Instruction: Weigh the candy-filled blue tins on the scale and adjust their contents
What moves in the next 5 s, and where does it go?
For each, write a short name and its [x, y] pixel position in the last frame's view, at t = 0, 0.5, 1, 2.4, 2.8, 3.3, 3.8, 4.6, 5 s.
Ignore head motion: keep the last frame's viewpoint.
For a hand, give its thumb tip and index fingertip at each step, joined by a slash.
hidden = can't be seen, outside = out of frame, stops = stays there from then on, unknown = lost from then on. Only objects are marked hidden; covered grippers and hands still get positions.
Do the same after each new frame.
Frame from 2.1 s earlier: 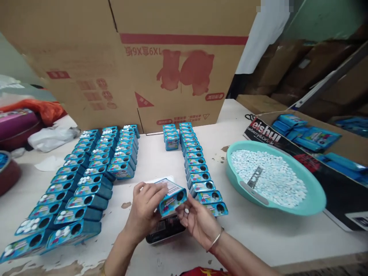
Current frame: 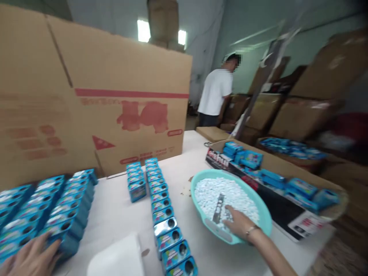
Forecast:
right hand: [229, 221]/[226, 210] [231, 220]/[220, 204] [235, 207]/[237, 206] [131, 273]/[120, 272] [138, 240]/[140, 243] outside outside [144, 275]/outside outside

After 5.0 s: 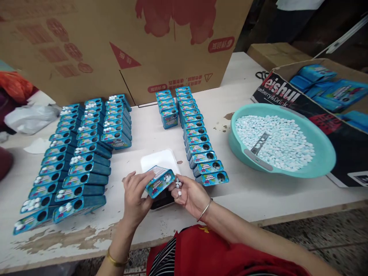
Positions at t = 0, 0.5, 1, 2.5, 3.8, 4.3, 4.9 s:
blue candy tin: [160, 182] [157, 166] [158, 166] [159, 175] [155, 167] stops
handful of white candies: [179, 186] [189, 207] [199, 221] [180, 185] [194, 211] [193, 211] [174, 171]
left hand: [153, 186]/[156, 175] [156, 175]/[145, 161] [122, 186]/[118, 180] [149, 180]/[152, 168] [135, 175]/[131, 162] [157, 178]/[151, 154] [146, 178]/[138, 158]
right hand: [176, 174]/[175, 180] [184, 191]/[178, 196] [188, 206]/[184, 211] [178, 173]/[172, 178] [187, 199]/[182, 204] [185, 200]/[180, 202] [161, 157]/[157, 158]

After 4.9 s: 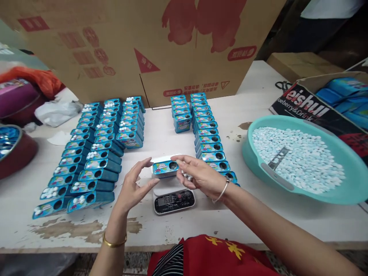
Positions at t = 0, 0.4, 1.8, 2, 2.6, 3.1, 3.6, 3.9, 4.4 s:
blue candy tin: [166, 169] [166, 169] [166, 169] [165, 169] [184, 128] stops
blue candy tin: [129, 139] [129, 139] [129, 139] [129, 139] [129, 139] [134, 145] [176, 167] [170, 169] [170, 169]
handful of white candies: [187, 176] [204, 197] [199, 196] [195, 195] [203, 203] [204, 218] [211, 224] hidden hidden
left hand: [157, 179]/[151, 159] [159, 180]/[152, 159] [147, 179]/[143, 164] [163, 177]/[158, 159] [167, 131]/[163, 122] [142, 147]/[141, 147] [187, 180]/[185, 174] [214, 234]/[214, 230] [205, 223]/[206, 226]
right hand: [176, 161]/[171, 162] [191, 179]/[192, 190] [188, 180]/[186, 186] [184, 178]/[182, 186] [191, 185]/[187, 196] [189, 200]/[186, 207] [206, 207]/[199, 213] [209, 204]/[207, 215] [203, 207]/[200, 209]

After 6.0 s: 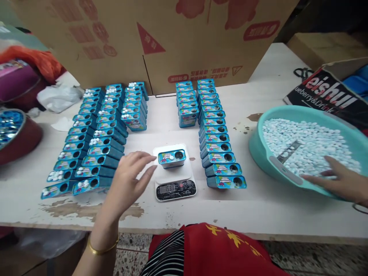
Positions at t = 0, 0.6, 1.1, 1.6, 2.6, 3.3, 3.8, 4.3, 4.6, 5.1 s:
blue candy tin: [172, 158] [172, 158] [172, 158] [172, 158] [172, 158] [173, 156] [188, 119] [189, 123] stops
blue candy tin: [133, 120] [133, 120] [133, 120] [133, 120] [133, 120] [133, 120] [133, 120] [131, 119] [170, 151] [170, 161]
left hand: [154, 166]/[158, 160] [172, 162]/[174, 153] [153, 176]/[156, 171] [149, 166]/[153, 159] [171, 149]/[170, 148] [180, 161]/[177, 149] [189, 122]/[189, 111] [138, 122]/[137, 121] [173, 151]/[167, 152] [158, 173]/[152, 168]
right hand: [304, 170]/[323, 154] [312, 157]/[319, 156] [174, 150]/[172, 146] [304, 153]/[309, 152] [302, 169]/[309, 164] [301, 167]/[304, 162] [292, 160]/[299, 156] [286, 163]/[288, 155] [316, 155]/[316, 150] unknown

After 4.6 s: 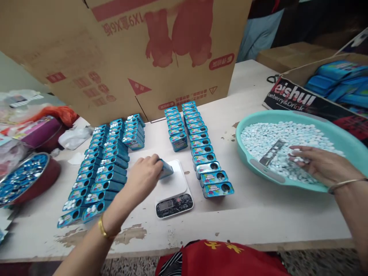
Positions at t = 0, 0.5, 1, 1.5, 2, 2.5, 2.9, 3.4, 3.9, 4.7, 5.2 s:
blue candy tin: [163, 169] [165, 178] stops
handful of white candies: [297, 156] hidden hidden hidden hidden hidden hidden [188, 177] hidden hidden [201, 234]
left hand: [163, 170]/[159, 172] [148, 191]/[144, 187] [143, 218]/[143, 213] [146, 196]/[147, 192] [147, 194]/[148, 190] [146, 193]/[147, 190] [137, 178]/[136, 172] [134, 170]/[139, 169] [146, 171]/[146, 167] [170, 188]/[168, 172] [198, 238]/[203, 237]

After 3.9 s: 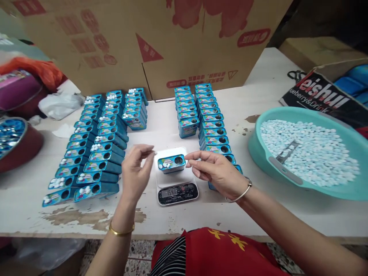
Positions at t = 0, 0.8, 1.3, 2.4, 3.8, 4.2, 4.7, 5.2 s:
blue candy tin: [171, 163] [171, 163] [171, 163] [188, 131] [189, 120] stops
blue candy tin: [135, 120] [135, 120] [135, 120] [135, 120] [181, 157] [182, 133] [187, 131] [187, 131]
blue candy tin: [133, 110] [133, 110] [133, 110] [133, 110] [133, 110] [133, 110] [133, 110] [142, 124]
handful of white candies: hidden hidden [216, 227] [216, 219] [203, 175] [208, 180] [210, 193] [211, 205]
left hand: [154, 154]/[155, 149] [180, 175]/[181, 157] [210, 229]/[215, 229] [186, 137]/[187, 127] [184, 166]/[194, 160] [185, 137]/[186, 127] [166, 121]/[159, 109] [146, 128]/[145, 128]
right hand: [188, 162]/[185, 158] [195, 186]/[190, 184] [205, 211]/[200, 213] [209, 206]/[200, 214] [202, 162]/[195, 163] [204, 166]/[197, 168] [204, 178]/[194, 184] [205, 192]/[195, 195]

